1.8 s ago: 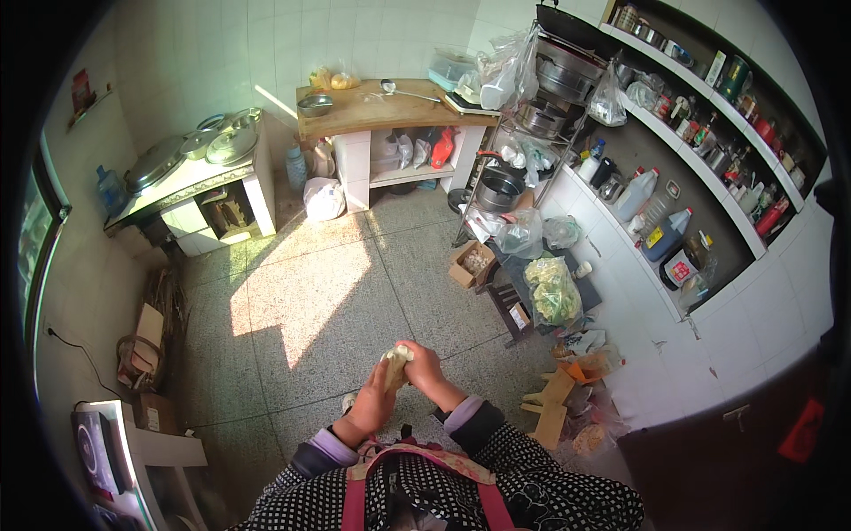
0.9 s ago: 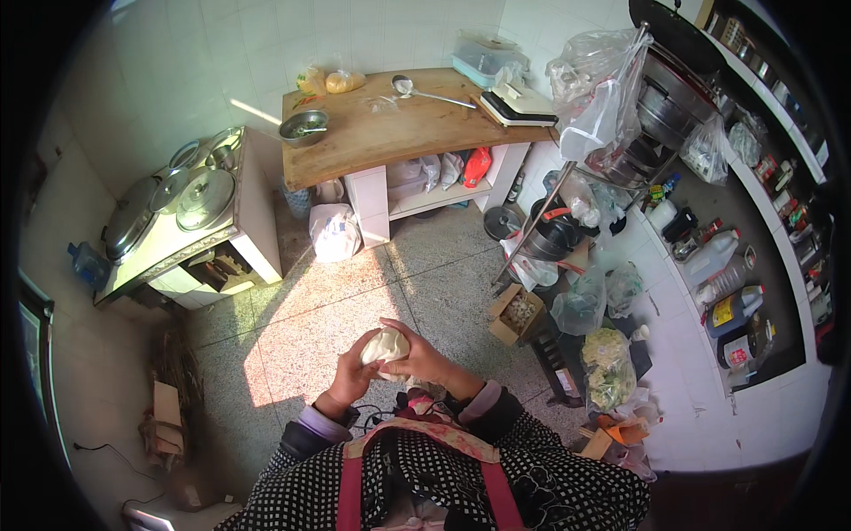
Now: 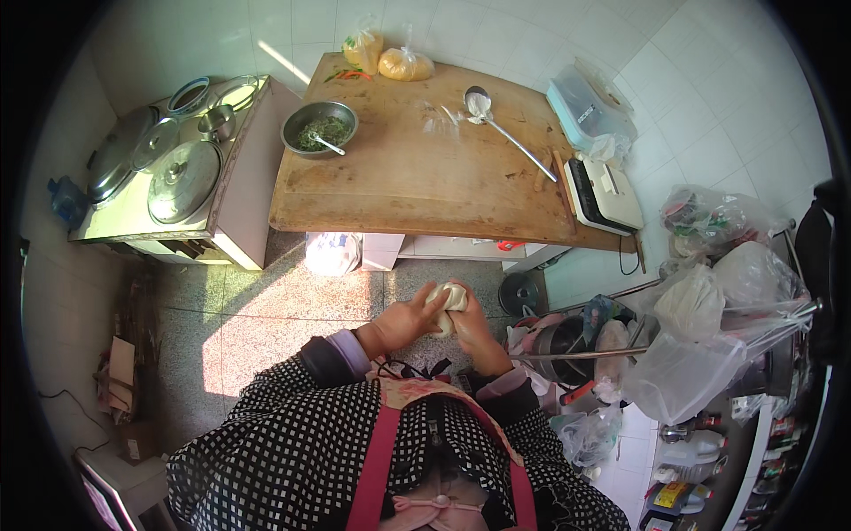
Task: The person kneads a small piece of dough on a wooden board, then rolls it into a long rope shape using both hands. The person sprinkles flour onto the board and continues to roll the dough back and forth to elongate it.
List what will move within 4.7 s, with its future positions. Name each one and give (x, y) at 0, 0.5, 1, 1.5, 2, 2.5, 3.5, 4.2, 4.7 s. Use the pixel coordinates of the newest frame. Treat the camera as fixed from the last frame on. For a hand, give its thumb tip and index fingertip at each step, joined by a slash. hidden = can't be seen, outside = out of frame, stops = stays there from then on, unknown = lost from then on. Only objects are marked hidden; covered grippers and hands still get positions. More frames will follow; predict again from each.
small piece of white dough: (448, 303) (457, 216) (456, 131) (457, 163) (459, 162) (453, 165) (453, 165) (455, 150) (461, 178)
left hand: (433, 331)/(445, 289) (452, 216)/(450, 210) (425, 233)/(416, 209) (357, 216)/(348, 203) (361, 212)/(351, 203) (365, 208)/(355, 201) (370, 207)/(358, 199) (368, 213)/(356, 203) (361, 210)/(351, 202)
right hand: (443, 304)/(448, 280) (449, 221)/(457, 208) (456, 133)/(461, 122) (456, 158)/(460, 151) (455, 142)/(459, 147) (454, 154)/(458, 158) (450, 153)/(456, 155) (446, 130)/(451, 136) (445, 151)/(446, 159)

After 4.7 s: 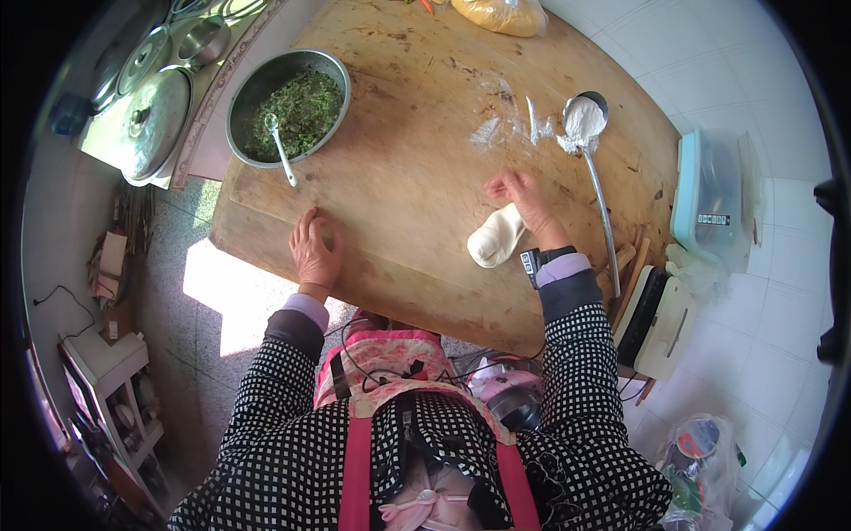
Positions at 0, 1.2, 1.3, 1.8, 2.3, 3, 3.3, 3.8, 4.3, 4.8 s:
small piece of white dough: (496, 235) (473, 208) (477, 215) (459, 214) (477, 189) (472, 209) (477, 190) (485, 243) (453, 262) (478, 222)
right hand: (494, 183)/(491, 190) (485, 161)/(488, 177) (478, 167)/(485, 182) (460, 200)/(470, 200) (481, 151)/(492, 149) (482, 178)/(484, 182) (495, 146)/(495, 161) (502, 190)/(511, 192) (463, 243)/(467, 244) (484, 179)/(489, 192)

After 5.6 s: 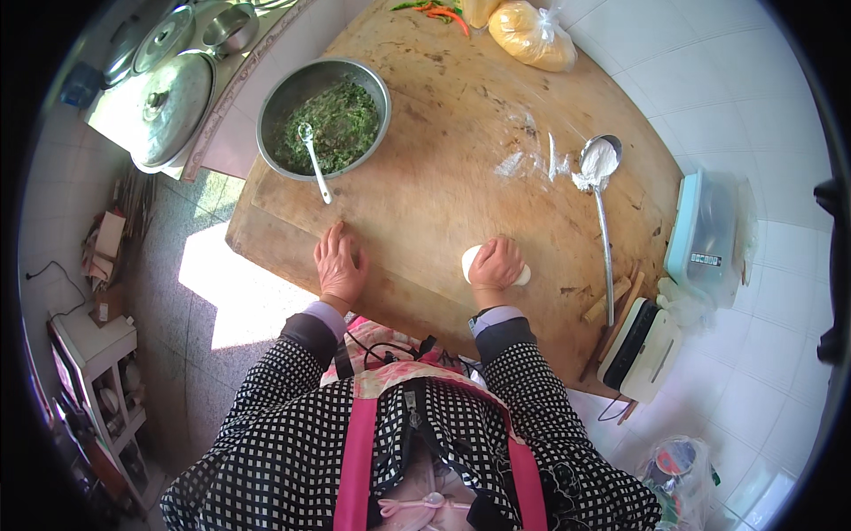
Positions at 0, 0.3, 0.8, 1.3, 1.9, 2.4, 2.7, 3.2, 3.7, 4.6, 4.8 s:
small piece of white dough: (487, 265) (499, 236) (493, 281) (502, 240) (478, 259) (476, 306) (482, 262) (482, 270) (483, 275) (500, 269) (497, 259)
left hand: (359, 252)/(350, 238) (359, 252)/(350, 239) (362, 250)/(354, 238) (360, 255)/(352, 243) (358, 247)/(352, 237) (475, 298)/(481, 284) (483, 248)/(488, 230) (496, 245)/(503, 225) (478, 270)/(483, 254) (486, 285)/(483, 261) (480, 279)/(474, 258)
right hand: (488, 240)/(492, 245) (509, 193)/(511, 201) (479, 280)/(491, 270) (508, 211)/(509, 215) (488, 217)/(489, 229) (476, 296)/(482, 288) (494, 251)/(493, 254) (503, 241)/(507, 229) (488, 272)/(495, 267) (532, 232)/(521, 246) (533, 234)/(522, 248)

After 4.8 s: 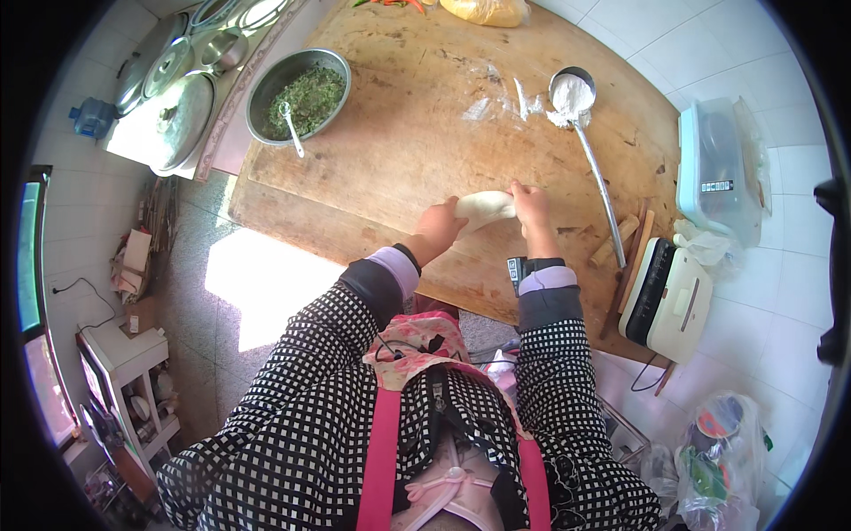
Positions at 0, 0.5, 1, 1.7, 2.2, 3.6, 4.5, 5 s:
small piece of white dough: (484, 206) (450, 252) (466, 220) (464, 221) (474, 201) (504, 165) (466, 228) (484, 195)
left hand: (467, 226)/(459, 207) (438, 239)/(435, 226) (331, 211)/(330, 209) (333, 204)/(332, 203) (329, 212)/(329, 210) (339, 214)/(336, 213) (347, 205)/(343, 206) (343, 212)/(340, 211)
right hand: (517, 177)/(510, 194) (456, 210)/(463, 212) (474, 186)/(477, 188) (470, 205)/(479, 207) (483, 173)/(487, 176) (512, 129)/(517, 144) (478, 215)/(482, 212) (493, 163)/(498, 170)

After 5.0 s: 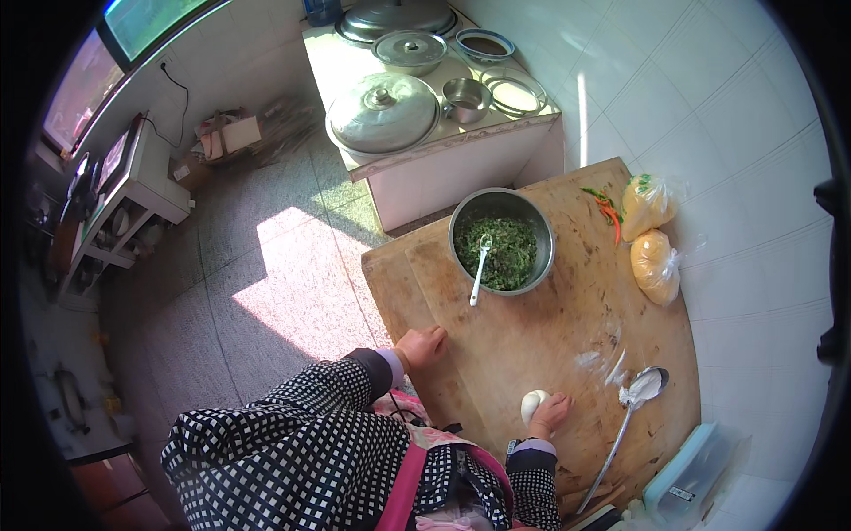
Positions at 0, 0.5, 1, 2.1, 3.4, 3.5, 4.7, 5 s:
small piece of white dough: (535, 406) (523, 395) hidden (536, 408) (545, 379) (548, 376) (547, 413) (555, 391)
left hand: (442, 343)/(441, 339) (514, 387)/(521, 379) (550, 405)/(556, 399) (545, 402)/(544, 399) (560, 401)/(569, 392) (562, 398)/(571, 389) (567, 382)/(563, 378) (577, 372)/(567, 369)
right hand: (561, 393)/(558, 396) (537, 400)/(535, 404) (547, 399)/(546, 401) (547, 411)/(543, 411) (577, 398)/(585, 392) (581, 395)/(589, 389) (577, 385)/(568, 389) (592, 370)/(576, 381)

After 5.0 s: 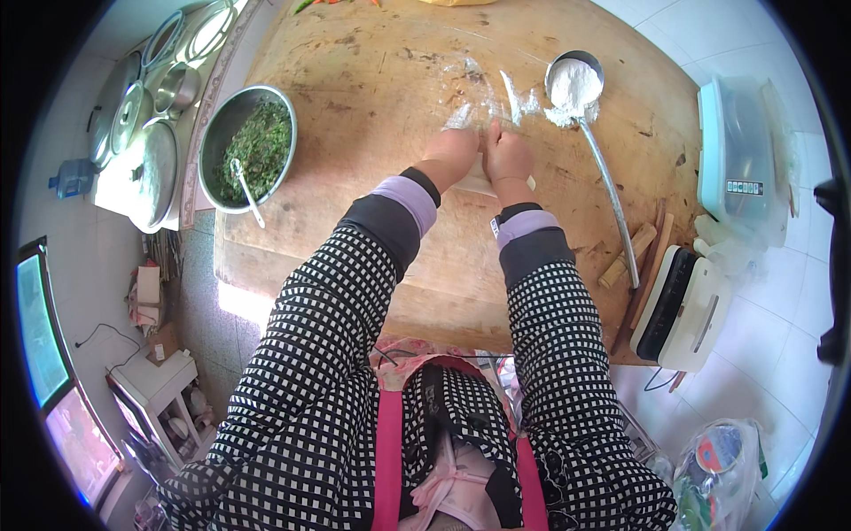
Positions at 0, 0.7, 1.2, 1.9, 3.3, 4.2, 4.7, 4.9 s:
small piece of white dough: (479, 181) (465, 273) stops
left hand: (477, 142)/(468, 148) (294, 139)/(319, 146) (236, 155)/(278, 156) (515, 261)/(509, 257) (509, 530)/(501, 522) (448, 210)/(448, 205) (426, 216)/(427, 214) (426, 230)/(427, 227)
right hand: (490, 125)/(493, 149) (402, 291)/(414, 269) (347, 340)/(349, 296) (380, 347)/(350, 318) (456, 347)/(425, 336) (377, 327)/(387, 313) (363, 323)/(386, 310) (366, 324)/(387, 312)

